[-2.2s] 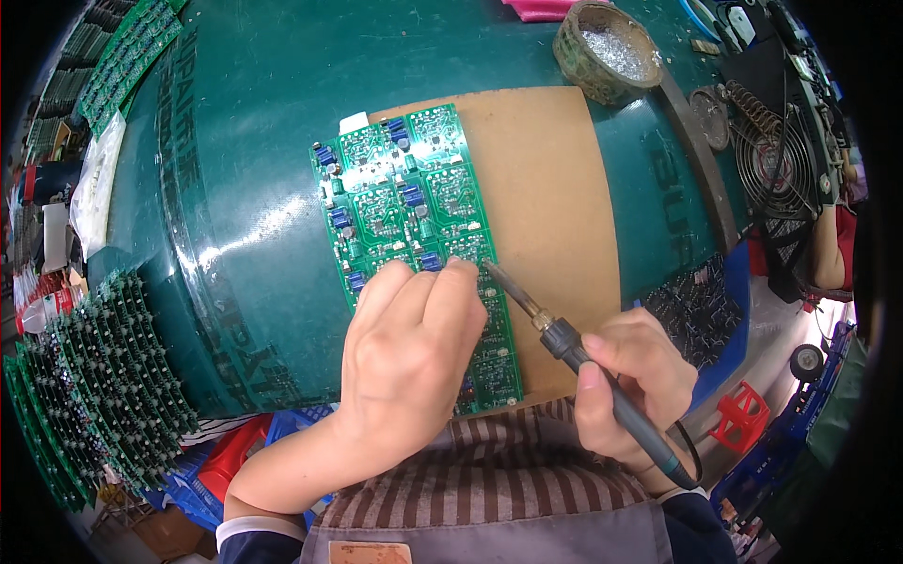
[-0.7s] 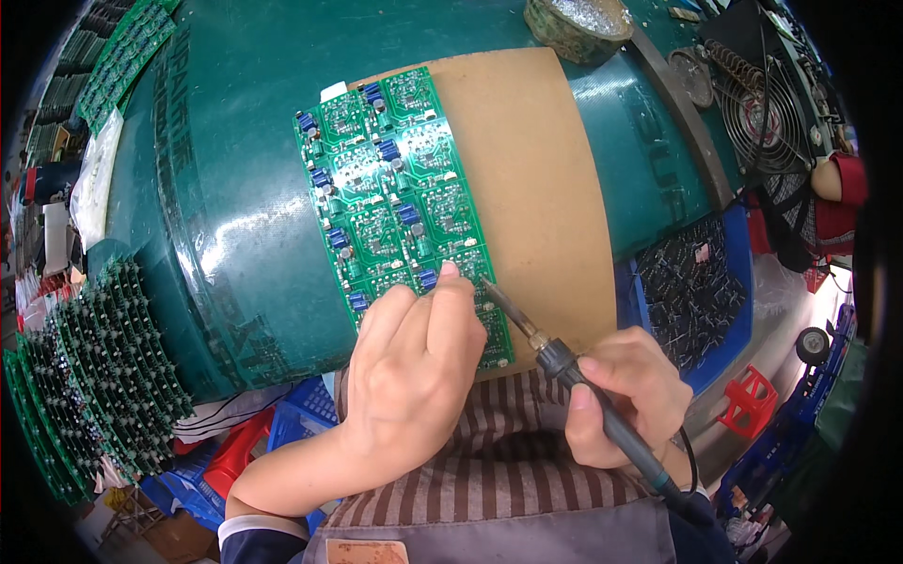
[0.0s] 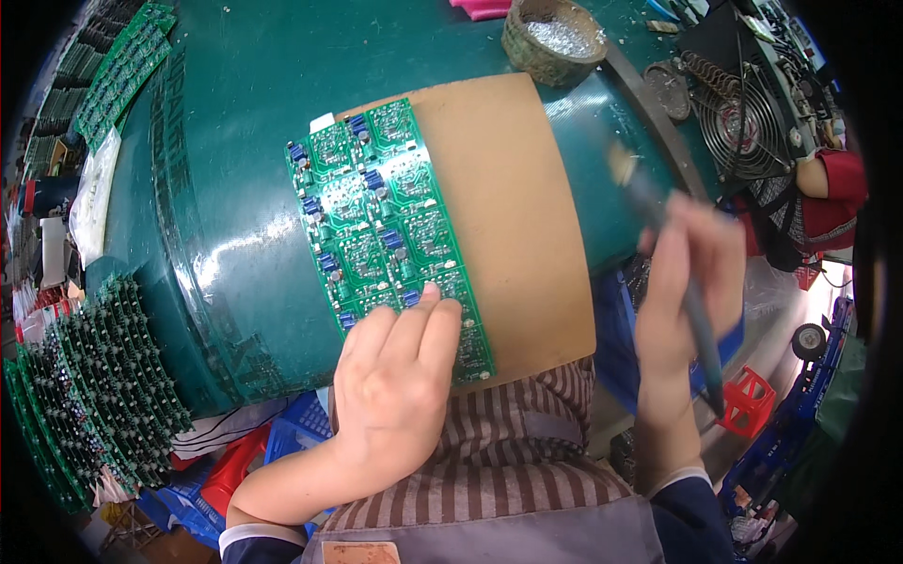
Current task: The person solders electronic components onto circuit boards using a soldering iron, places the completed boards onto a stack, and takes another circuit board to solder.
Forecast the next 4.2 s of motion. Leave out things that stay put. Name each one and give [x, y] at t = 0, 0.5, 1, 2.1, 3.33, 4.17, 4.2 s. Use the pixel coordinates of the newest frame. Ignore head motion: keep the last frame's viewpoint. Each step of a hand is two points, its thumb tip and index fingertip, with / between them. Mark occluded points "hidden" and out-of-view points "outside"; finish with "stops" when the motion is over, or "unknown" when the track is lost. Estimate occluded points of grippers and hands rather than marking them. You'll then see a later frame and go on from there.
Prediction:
green circuit board panel: [387, 243] [390, 239] [393, 247] [401, 245] [372, 229] [376, 231] [379, 233]
soldering iron: [670, 254] [597, 400] [573, 435] [593, 436] [450, 211] [454, 215] [457, 215]
left hand: [437, 318]/[446, 306] [456, 369]/[457, 361] [460, 359]/[461, 360] [462, 368]/[468, 363] [337, 172]/[326, 155] [335, 187]/[331, 162] [333, 192]/[332, 166]
right hand: [655, 229]/[672, 204] [594, 391]/[607, 371] [561, 431]/[576, 415] [588, 430]/[602, 411] [443, 206]/[449, 178] [450, 217]/[455, 183] [454, 216]/[460, 183]

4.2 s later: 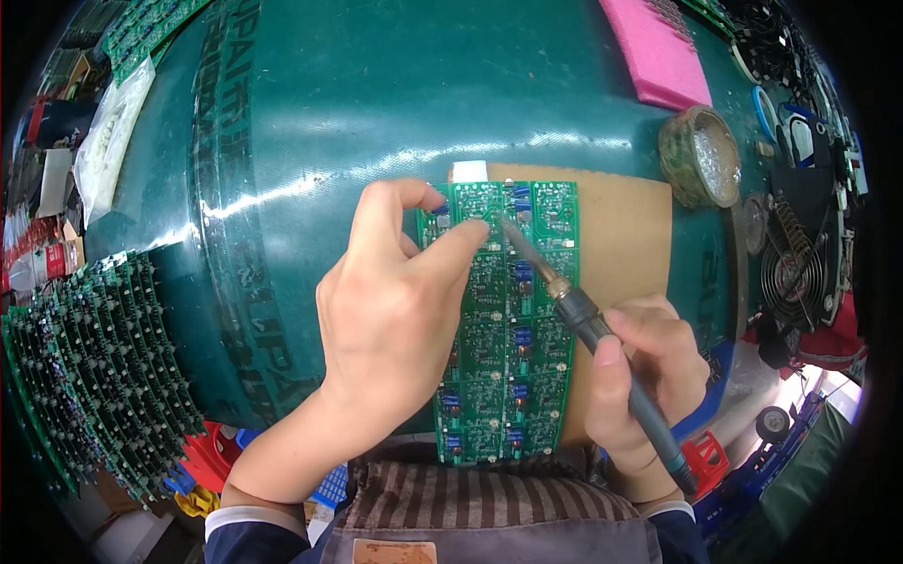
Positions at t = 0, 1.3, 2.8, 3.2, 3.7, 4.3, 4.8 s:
soldering iron: [600, 345] [582, 404] [572, 447] [571, 446] [584, 462] [566, 482] [563, 488]
left hand: [450, 250]/[462, 225] [459, 301]/[467, 287] [467, 352]/[468, 351] [465, 348]/[467, 344] [458, 367]/[465, 362] [467, 406]/[466, 407] [462, 400]/[468, 398]
right hand: [593, 341]/[613, 319] [572, 400]/[591, 379] [568, 439]/[583, 431] [567, 438]/[580, 428] [579, 463]/[596, 451] [561, 477]/[576, 468] [558, 482]/[570, 473]

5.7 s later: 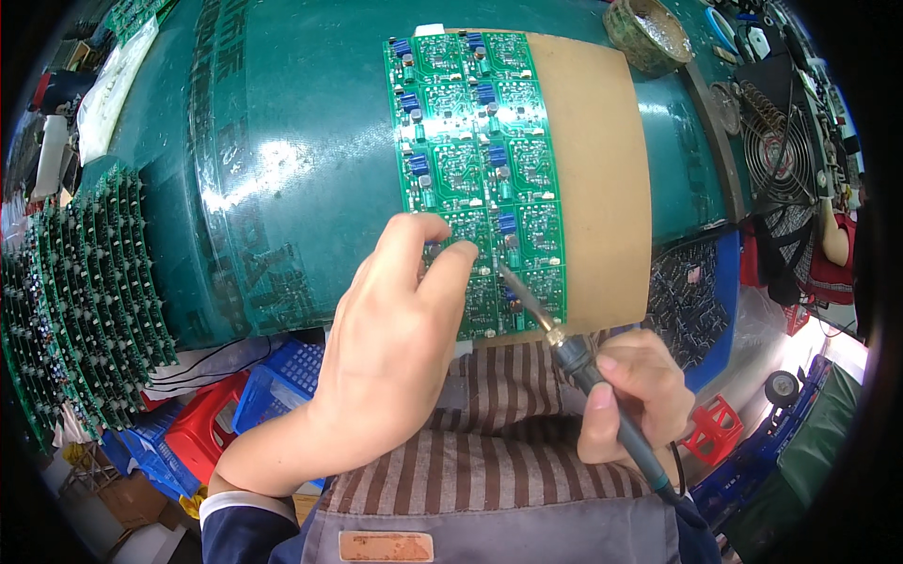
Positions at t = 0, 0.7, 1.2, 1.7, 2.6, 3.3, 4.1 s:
green circuit board panel: [477, 172] [478, 171] [478, 170] [482, 179] [471, 193] [460, 188] [471, 193]
soldering iron: [588, 381] [573, 413] [572, 412] [706, 155] [704, 125] [704, 123] [702, 105]
left hand: [449, 275]/[462, 255] [457, 327]/[463, 315] [457, 328]/[463, 310] [434, 302]/[433, 273] [367, 309]/[341, 263] [314, 268]/[316, 220] [396, 412]/[253, 155]
right hand: [592, 381]/[610, 361] [569, 408]/[583, 392] [568, 410]/[582, 392] [698, 120]/[713, 113] [611, 168]/[675, 101] [617, 152]/[679, 98] [604, 165]/[681, 100]

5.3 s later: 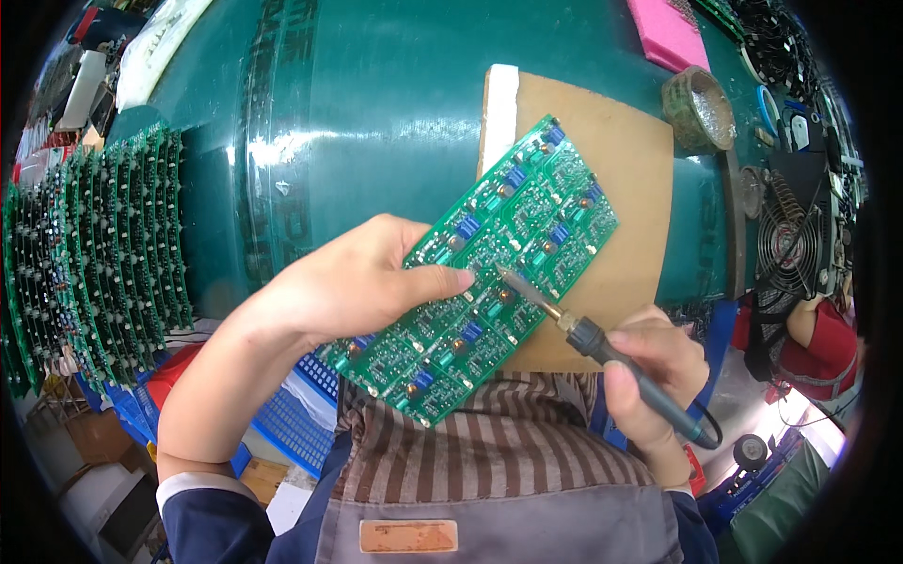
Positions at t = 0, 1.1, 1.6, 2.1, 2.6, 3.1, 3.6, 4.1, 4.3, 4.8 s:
green circuit board panel: [477, 275] [480, 284] [480, 283] [483, 282] [485, 276] [81, 277] [69, 266] [82, 253] stops
soldering iron: [611, 357] [601, 356] [583, 374] [563, 400] [593, 386] [753, 226] [782, 215] [782, 215] hidden hidden
left hand: [476, 283]/[486, 280] [477, 279]/[482, 275] [479, 280]/[483, 273] [480, 282]/[487, 275] [483, 278]/[491, 271] [73, 351]/[89, 310] [55, 291]/[46, 261] [55, 288]/[40, 272] [50, 387]/[32, 355] [167, 388]/[170, 376]
right hand: [597, 369]/[613, 334] [617, 361]/[629, 331] [592, 371]/[606, 345] [573, 390]/[589, 370] [619, 388]/[636, 363] [744, 168]/[746, 164] [780, 243]/[772, 239] [764, 250]/[749, 220] [761, 235]/[741, 203] [575, 372]/[577, 260]

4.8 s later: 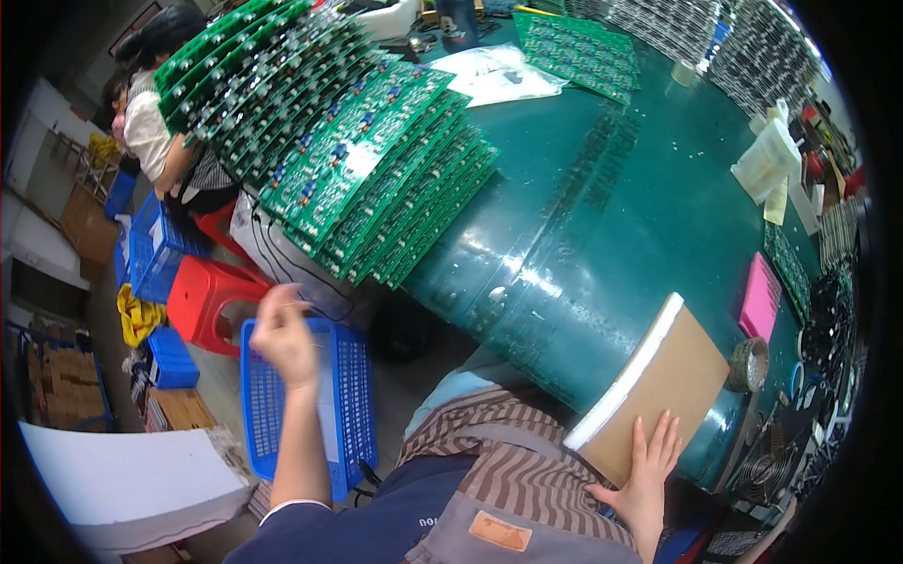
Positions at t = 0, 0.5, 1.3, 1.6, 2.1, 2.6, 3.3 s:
brown cardboard pad with white edge: [652, 392] [655, 396] [725, 229] [631, 51] [616, 57] stops
left hand: [290, 294]/[299, 288] [376, 284]/[381, 280] [356, 282]/[355, 274] [364, 290]/[353, 273] [325, 312]/[328, 304] [324, 317]/[322, 308] [323, 306]/[314, 301]
right hand: [590, 499]/[643, 420] [594, 493]/[640, 427] [760, 315]/[771, 287] [631, 81]/[626, 62] [673, 186]/[678, 186] [776, 279]/[784, 242] [782, 284]/[784, 254]

